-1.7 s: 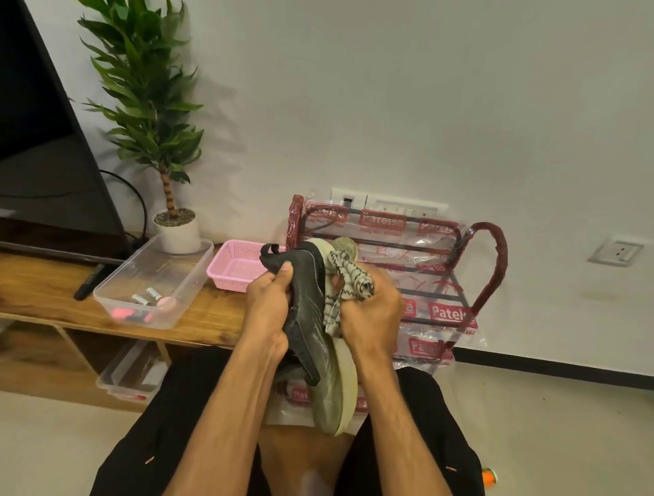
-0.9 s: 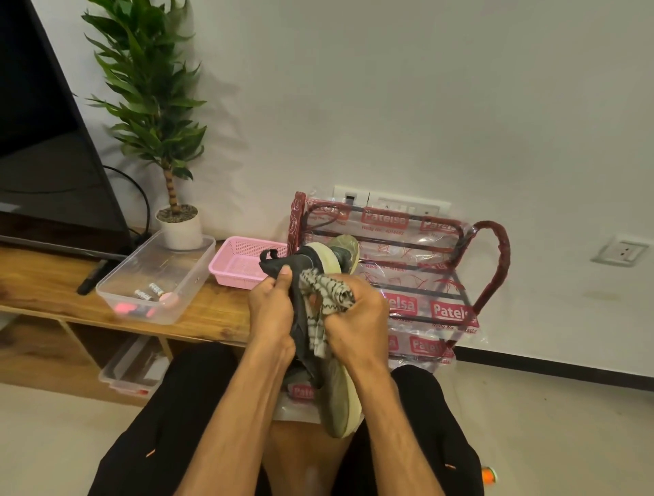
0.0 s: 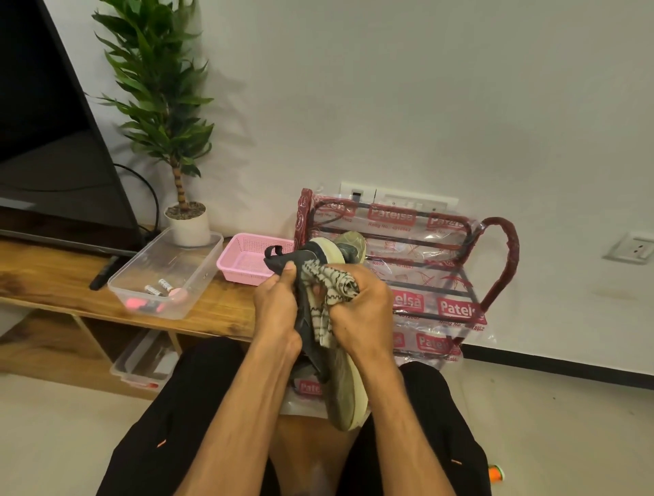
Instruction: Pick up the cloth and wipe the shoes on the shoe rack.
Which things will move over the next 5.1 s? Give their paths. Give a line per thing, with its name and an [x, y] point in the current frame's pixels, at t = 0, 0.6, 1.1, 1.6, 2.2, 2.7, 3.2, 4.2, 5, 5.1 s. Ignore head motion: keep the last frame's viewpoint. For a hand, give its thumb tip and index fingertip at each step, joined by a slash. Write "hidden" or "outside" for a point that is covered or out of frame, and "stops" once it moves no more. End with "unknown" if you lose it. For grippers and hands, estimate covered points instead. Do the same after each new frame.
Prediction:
grey-green sneaker: [315, 340] [323, 350] [319, 366] [314, 358] [299, 329] [304, 337] [305, 342] [335, 347] [333, 336] [319, 328]
checkered cloth: [327, 292] [331, 283] [333, 304] [348, 257] [335, 333] [328, 309] [317, 305] [355, 274] [351, 293] [339, 308]
left hand: [294, 266]/[306, 269] [293, 278]/[304, 282] [298, 287]/[308, 292] [314, 285]/[327, 288] [271, 268]/[285, 270] [279, 268]/[295, 274] [286, 268]/[300, 269] [332, 330]/[344, 266] [323, 307]/[329, 282] [312, 306]/[315, 279]
right hand: [319, 287]/[320, 269] [328, 285]/[328, 264] [324, 297]/[328, 279] [345, 258]/[345, 252] [320, 329]/[319, 313] [314, 304]/[316, 286] [300, 300]/[301, 287] [340, 264]/[351, 245] [344, 286]/[343, 283] [330, 300]/[333, 303]

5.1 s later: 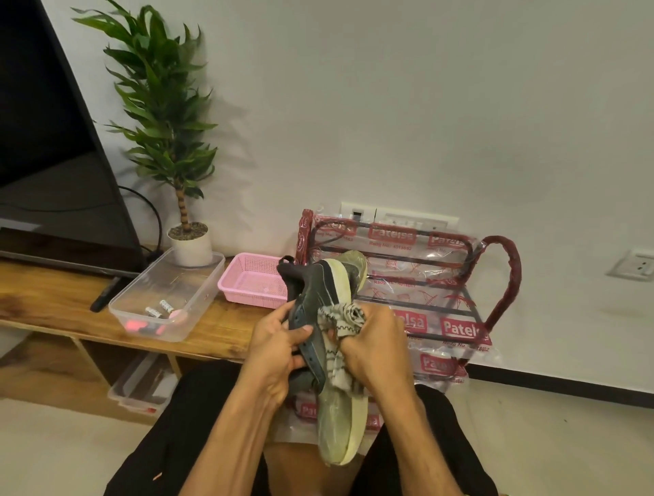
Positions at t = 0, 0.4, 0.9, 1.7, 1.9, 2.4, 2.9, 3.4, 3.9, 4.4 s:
grey-green sneaker: [320, 353] [338, 366] [308, 317] [304, 323] [297, 317] [320, 325] [307, 322] [288, 310] [285, 307] [290, 310]
checkered cloth: [340, 332] [348, 293] [377, 340] [366, 350] [363, 346] [387, 329] [360, 317] [369, 299] [345, 298] [344, 318]
left hand: [313, 330]/[315, 302] [323, 339]/[330, 310] [306, 326]/[304, 301] [320, 332]/[299, 291] [322, 348]/[291, 292] [337, 332]/[346, 322] [340, 330]/[347, 315] [341, 314]/[329, 301] [333, 319]/[333, 304] [340, 312]/[335, 310]
right hand: [331, 324]/[334, 327] [348, 296]/[344, 287] [366, 328]/[365, 322] [351, 343]/[357, 320] [351, 339]/[352, 318] [375, 320]/[385, 292] [351, 310]/[355, 291] [360, 298]/[363, 271] [334, 288]/[332, 274] [335, 307]/[332, 293]

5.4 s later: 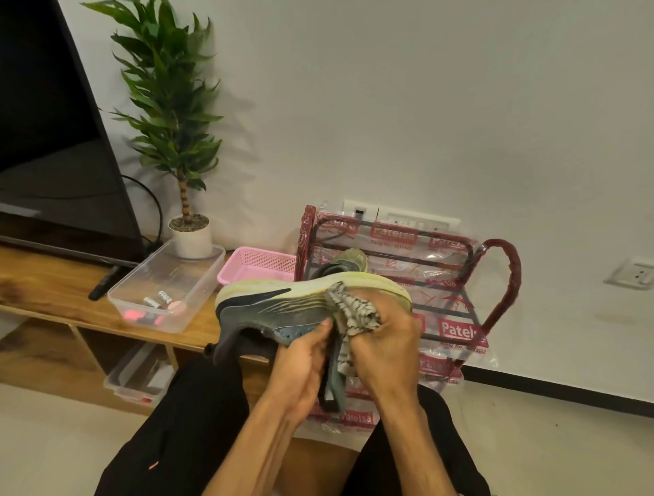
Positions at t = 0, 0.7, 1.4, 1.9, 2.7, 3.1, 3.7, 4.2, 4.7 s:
grey-green sneaker: [301, 312] [279, 315] [295, 320] [284, 309] [303, 317] [285, 314] [282, 319] [285, 311] [314, 304]
checkered cloth: [353, 317] [323, 318] [353, 301] [357, 305] [362, 299] [355, 302] [363, 286] [371, 285] [375, 301]
left hand: [332, 324]/[341, 312] [292, 298]/[342, 309] [341, 314]/[350, 300] [310, 300]/[339, 298] [273, 291]/[322, 300] [321, 303]/[332, 298] [328, 329]/[336, 318] [308, 319]/[331, 321] [292, 289]/[316, 293]
right hand: [343, 304]/[343, 291] [311, 308]/[310, 303] [334, 297]/[336, 286] [340, 299]/[347, 280] [351, 299]/[359, 273] [347, 292]/[349, 277] [351, 278]/[357, 267] [364, 284]/[369, 260] [367, 301]/[378, 269]

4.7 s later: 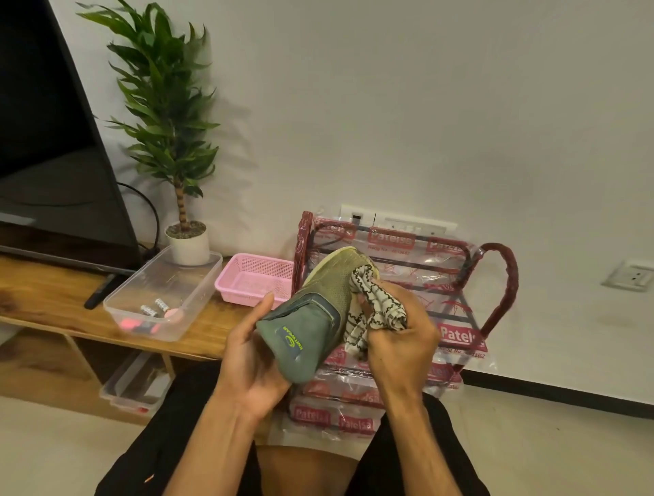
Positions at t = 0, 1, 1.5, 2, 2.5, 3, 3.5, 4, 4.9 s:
grey-green sneaker: [312, 312] [317, 334] [324, 324] [316, 325] [313, 326] [315, 346] [333, 305] [325, 309] [323, 314]
checkered cloth: [373, 308] [359, 284] [373, 264] [366, 293] [350, 325] [348, 338] [293, 381] [339, 377] [356, 377]
left hand: [289, 297]/[314, 300] [238, 292]/[301, 283] [315, 323]/[329, 310] [306, 324]/[312, 315] [283, 312]/[311, 298] [272, 315]/[305, 310] [286, 321]/[305, 336] [264, 289]/[331, 302] [258, 289]/[331, 297]
right hand: [365, 308]/[375, 275] [352, 277]/[357, 255] [374, 269]/[371, 240] [361, 284]/[360, 270] [343, 319]/[345, 296] [333, 330]/[338, 311] [278, 372]/[276, 357] [318, 375]/[319, 357] [323, 370]/[326, 363]

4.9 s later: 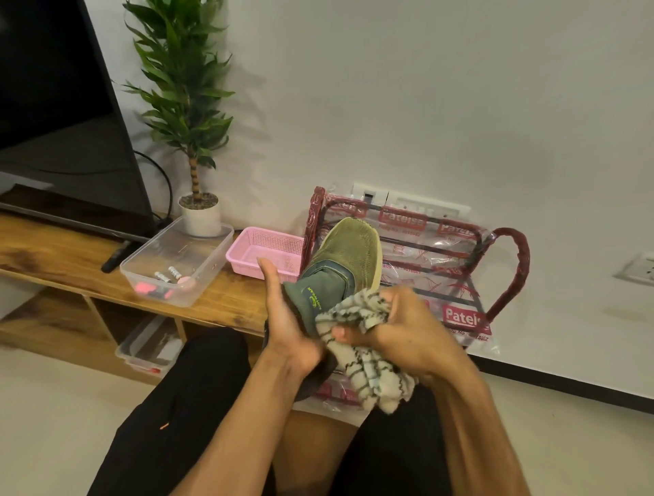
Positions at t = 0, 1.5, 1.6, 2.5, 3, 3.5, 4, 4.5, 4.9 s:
grey-green sneaker: [332, 284] [321, 315] [327, 314] [305, 298] [313, 299] [307, 298] [294, 295] [286, 301] [286, 301]
checkered cloth: [363, 343] [378, 303] [382, 287] [374, 284] [358, 297] [353, 288] [403, 279] [407, 264] [404, 279]
left hand: [271, 256]/[341, 269] [281, 266]/[352, 279] [289, 268]/[359, 281] [333, 276]/[358, 289] [331, 276]/[355, 278] [330, 279]/[350, 281] [315, 273]/[330, 285] [321, 283]/[334, 295] [321, 284]/[333, 299]
right hand: [332, 335]/[334, 328] [357, 288]/[362, 277] [370, 279]/[375, 255] [368, 306]/[368, 255] [354, 322]/[353, 275] [357, 307]/[353, 261] [401, 264]/[401, 252] [413, 244]/[411, 239] [418, 257]/[389, 254]

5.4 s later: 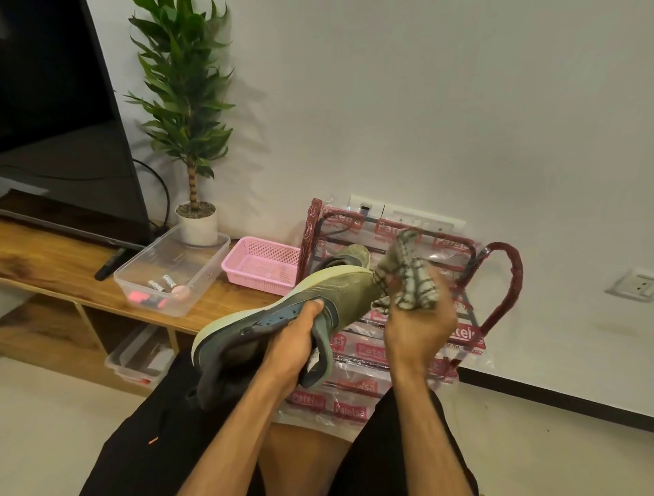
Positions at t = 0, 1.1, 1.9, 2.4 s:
checkered cloth: [409, 274] [344, 287] [369, 284] [375, 281]
left hand: [322, 299]/[331, 302] [330, 292]/[347, 293] [333, 299]/[340, 293] [338, 308]/[349, 311]
right hand: [390, 279]/[421, 258] [335, 316]/[349, 272] [353, 304]/[362, 267] [366, 298]/[376, 264]

